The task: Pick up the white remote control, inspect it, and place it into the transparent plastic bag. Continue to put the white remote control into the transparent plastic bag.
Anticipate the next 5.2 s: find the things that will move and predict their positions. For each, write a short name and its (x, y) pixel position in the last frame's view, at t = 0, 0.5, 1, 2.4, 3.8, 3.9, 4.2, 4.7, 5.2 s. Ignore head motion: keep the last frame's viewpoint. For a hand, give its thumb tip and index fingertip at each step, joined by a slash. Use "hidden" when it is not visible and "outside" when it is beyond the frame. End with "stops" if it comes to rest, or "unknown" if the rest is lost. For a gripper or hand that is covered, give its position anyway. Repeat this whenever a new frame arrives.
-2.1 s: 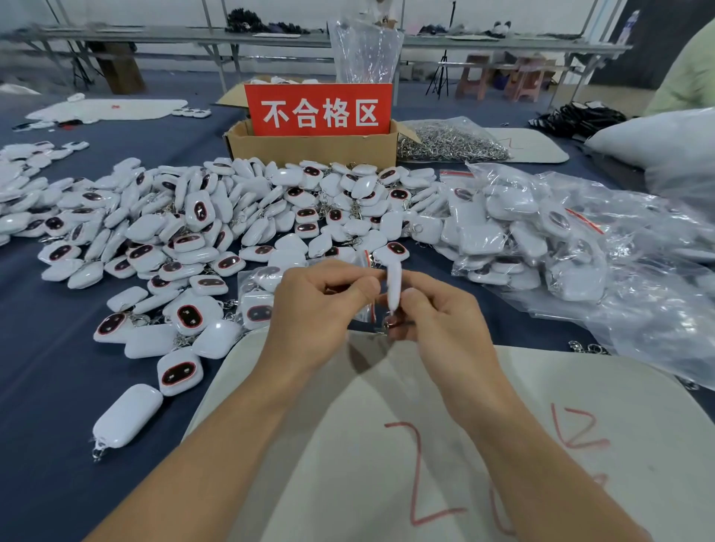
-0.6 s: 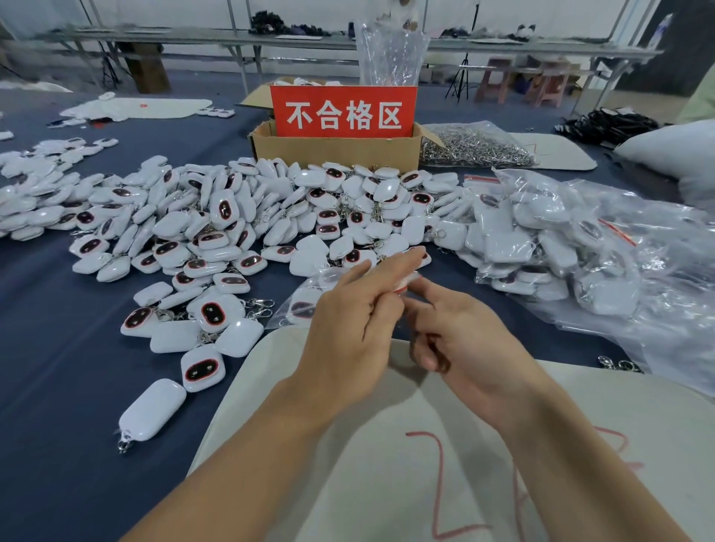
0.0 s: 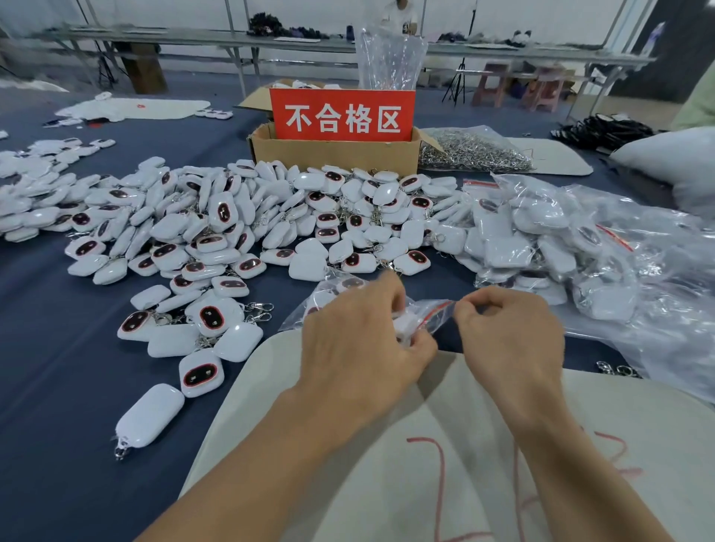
transparent zip bag with red strip: (363, 313) (369, 315) (364, 318) (317, 299) (318, 300) (320, 300) (320, 299) (322, 299) (328, 299)
white keychain remote control: (407, 324) (392, 322) (372, 328) hidden hidden hidden hidden hidden hidden
white keychain remote control: (411, 262) (411, 262) (411, 262) (424, 339) (430, 316) (432, 313) (440, 320) (439, 313) (442, 309)
left hand: (421, 330)/(400, 307) (291, 276)/(312, 241) (314, 312)/(340, 280) (394, 290)/(395, 298) (414, 306)/(439, 300) (411, 306)/(442, 299) (419, 311)/(448, 295) (413, 305)/(438, 292) (402, 326)/(402, 300)
right hand: (464, 302)/(457, 314) (427, 331)/(417, 343) (414, 332)/(403, 348) (432, 329)/(420, 318) (433, 308)/(414, 305) (427, 315)/(415, 308) (430, 327)/(425, 318) (428, 335)/(420, 308) (437, 333)/(421, 302)

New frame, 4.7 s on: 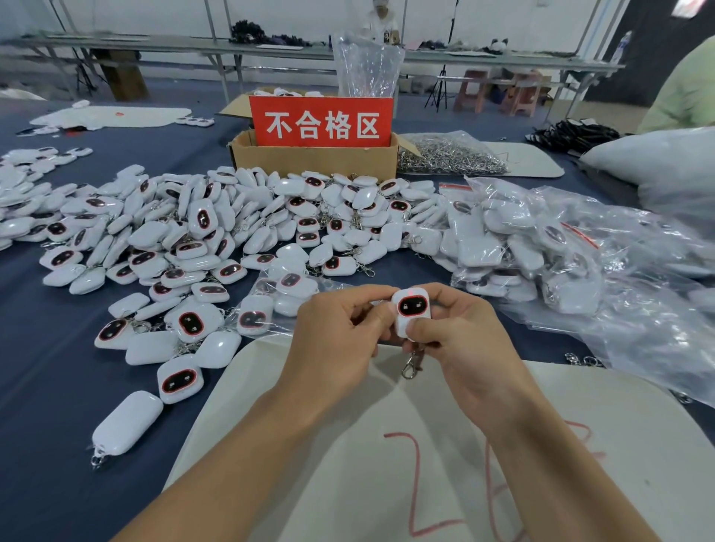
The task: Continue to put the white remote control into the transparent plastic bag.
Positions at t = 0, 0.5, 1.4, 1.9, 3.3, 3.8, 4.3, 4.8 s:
transparent zip bag with red strip: (299, 302) (307, 301) (297, 298) (301, 297) (320, 310) (320, 312) (302, 309) (304, 307)
white keychain remote control: (412, 312) (415, 307) (368, 315) (377, 320) hidden hidden hidden hidden
white keychain remote control: (338, 266) (338, 266) (338, 266) (338, 266) (338, 266) (351, 256) (412, 318) (396, 318)
left hand: (388, 305)/(411, 291) (379, 326)/(379, 301) (335, 296)/(345, 249) (358, 309)/(373, 298) (262, 295)/(279, 265) (278, 292)/(298, 273) (394, 312)/(403, 281) (383, 314)/(412, 296)
right hand: (404, 333)/(394, 307) (412, 331)/(396, 301) (377, 306)/(372, 295) (387, 314)/(377, 308) (382, 265)/(359, 250) (348, 273)/(351, 246) (388, 335)/(385, 335) (395, 320)/(372, 328)

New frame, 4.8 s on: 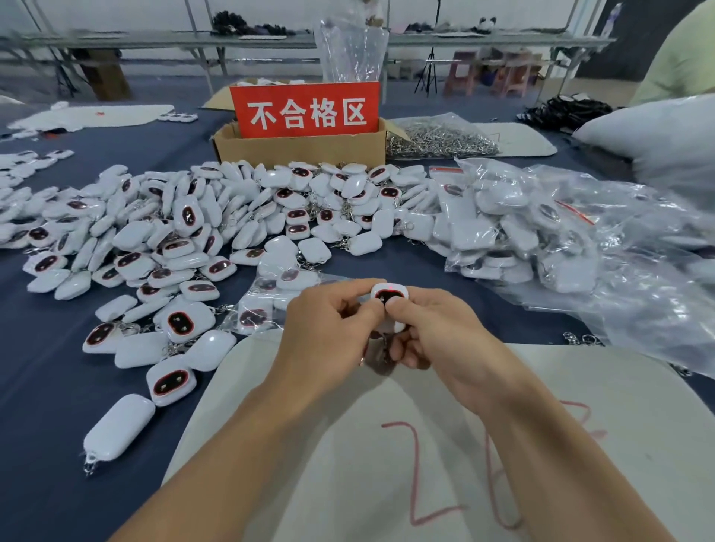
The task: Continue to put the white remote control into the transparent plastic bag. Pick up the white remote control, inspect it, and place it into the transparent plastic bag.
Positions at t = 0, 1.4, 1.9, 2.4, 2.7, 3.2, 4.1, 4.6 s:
transparent zip bag with red strip: (293, 300) (284, 299) (285, 299) (302, 294) (288, 296) (289, 296) (286, 296) (273, 292)
white keychain remote control: (389, 305) (375, 288) (379, 280) (402, 282) (376, 288) hidden hidden hidden
white keychain remote control: (364, 242) (364, 242) (364, 242) (364, 242) (364, 242) (364, 242) (366, 243) (401, 262)
left hand: (375, 302)/(403, 283) (369, 268)/(368, 281) (371, 273)/(380, 279) (373, 303)/(363, 298) (352, 283)/(368, 257) (354, 282)/(375, 240) (351, 308)/(353, 288) (332, 296)/(336, 275)
right hand: (388, 308)/(364, 317) (372, 300)/(372, 296) (376, 298)/(385, 267) (395, 276)/(425, 319) (381, 292)/(385, 320) (363, 300)/(363, 311) (382, 257)/(364, 231) (394, 267)/(385, 271)

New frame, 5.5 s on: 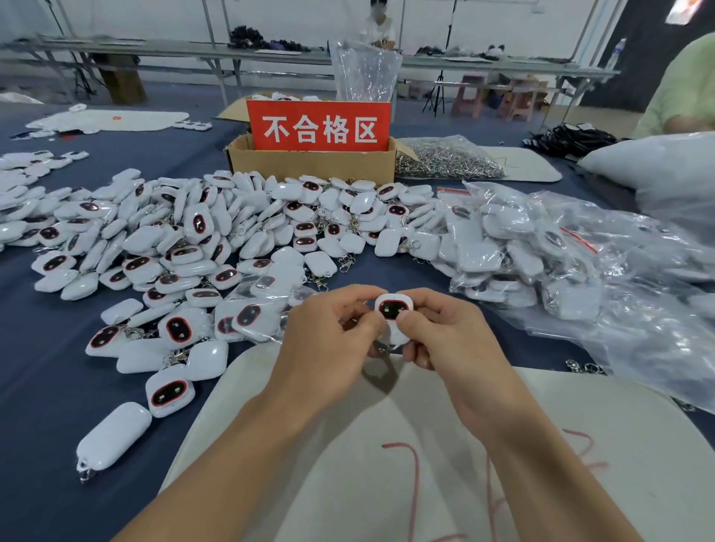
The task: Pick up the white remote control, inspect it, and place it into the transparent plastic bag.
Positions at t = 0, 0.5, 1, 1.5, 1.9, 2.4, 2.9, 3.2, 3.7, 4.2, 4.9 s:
transparent zip bag with red strip: (285, 313) (287, 313) (284, 312) (285, 312) (283, 312) (284, 311) (282, 305) (277, 306) (319, 317) (324, 321) (316, 324)
white keychain remote control: (393, 316) (396, 321) (393, 317) (394, 318) (386, 317) (419, 291) (384, 314) hidden hidden hidden hidden
white keychain remote control: (321, 264) (321, 264) (321, 264) (321, 264) (321, 264) (321, 264) (321, 264) (321, 264) (321, 264) (321, 264) (328, 250)
left hand: (376, 319)/(395, 298) (382, 312)/(395, 304) (385, 310)/(392, 299) (382, 312)/(393, 303) (384, 307)/(383, 281) (361, 325)/(357, 330) (346, 312)/(330, 320) (347, 295)/(353, 304) (333, 280)/(349, 270) (259, 276)/(270, 247) (346, 314)/(332, 275)
right hand: (396, 315)/(380, 308) (398, 324)/(380, 311) (388, 339)/(377, 312) (388, 338)/(383, 315) (374, 328)/(383, 306) (420, 292)/(415, 291) (380, 310)/(391, 305) (363, 329)/(348, 327) (432, 309)/(410, 294) (400, 312)/(384, 261) (337, 252)/(322, 245)

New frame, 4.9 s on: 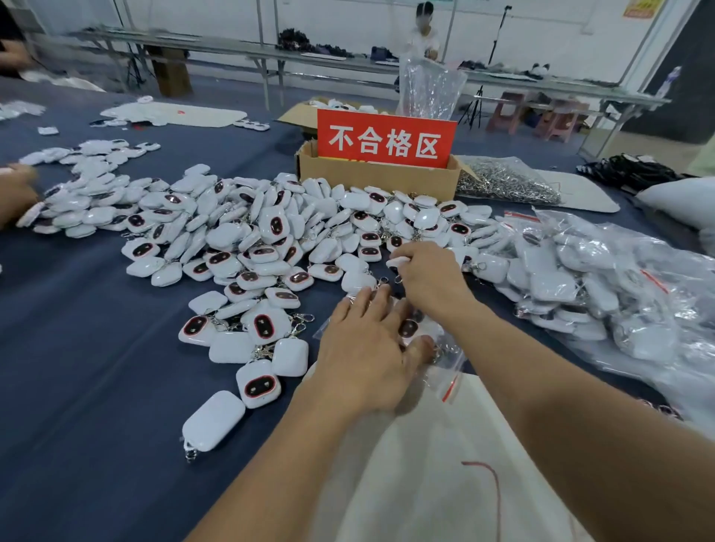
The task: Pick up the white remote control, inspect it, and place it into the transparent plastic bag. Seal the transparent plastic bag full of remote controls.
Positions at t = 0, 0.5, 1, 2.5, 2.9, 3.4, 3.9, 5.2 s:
transparent zip bag with red strip: (397, 335) (389, 333) (411, 341) (413, 337) (415, 336) (414, 337) (399, 328) (391, 323)
white keychain remote control: (399, 263) (492, 328) (486, 340) (481, 326) (487, 329) (499, 307) (478, 338) hidden
left hand: (426, 329)/(407, 289) (474, 325)/(480, 301) (470, 334)/(489, 317) (475, 320)/(479, 305) (477, 327)/(499, 315) (465, 309)/(471, 324) (458, 340)/(452, 344) (442, 356)/(457, 345)
right hand: (409, 266)/(392, 257) (478, 337)/(472, 328) (485, 347)/(460, 339) (467, 341)/(491, 323) (487, 333)/(467, 346) (506, 314)/(483, 329) (489, 326)/(490, 329) (477, 307)/(447, 279)

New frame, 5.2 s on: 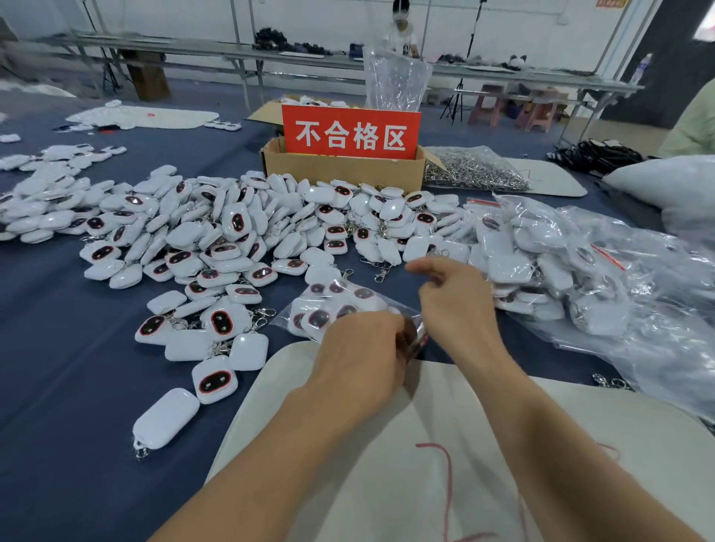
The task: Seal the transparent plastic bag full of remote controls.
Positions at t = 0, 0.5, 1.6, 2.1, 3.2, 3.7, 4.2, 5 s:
white keychain remote control: (389, 251) (388, 261) (442, 336) (432, 331) (431, 318) (457, 302) (420, 333) hidden
left hand: (396, 343)/(413, 332) (409, 347)/(423, 339) (434, 326)/(447, 326) (421, 320)/(441, 320) (423, 311)/(440, 307) (429, 316)/(421, 304) (407, 314)/(415, 318) (419, 375)/(429, 353)
right hand: (431, 293)/(401, 267) (394, 270)/(388, 275) (440, 341)/(439, 354) (430, 342)/(421, 343) (445, 327)/(428, 348) (462, 295)/(445, 307) (422, 321)/(414, 319) (430, 362)/(394, 327)

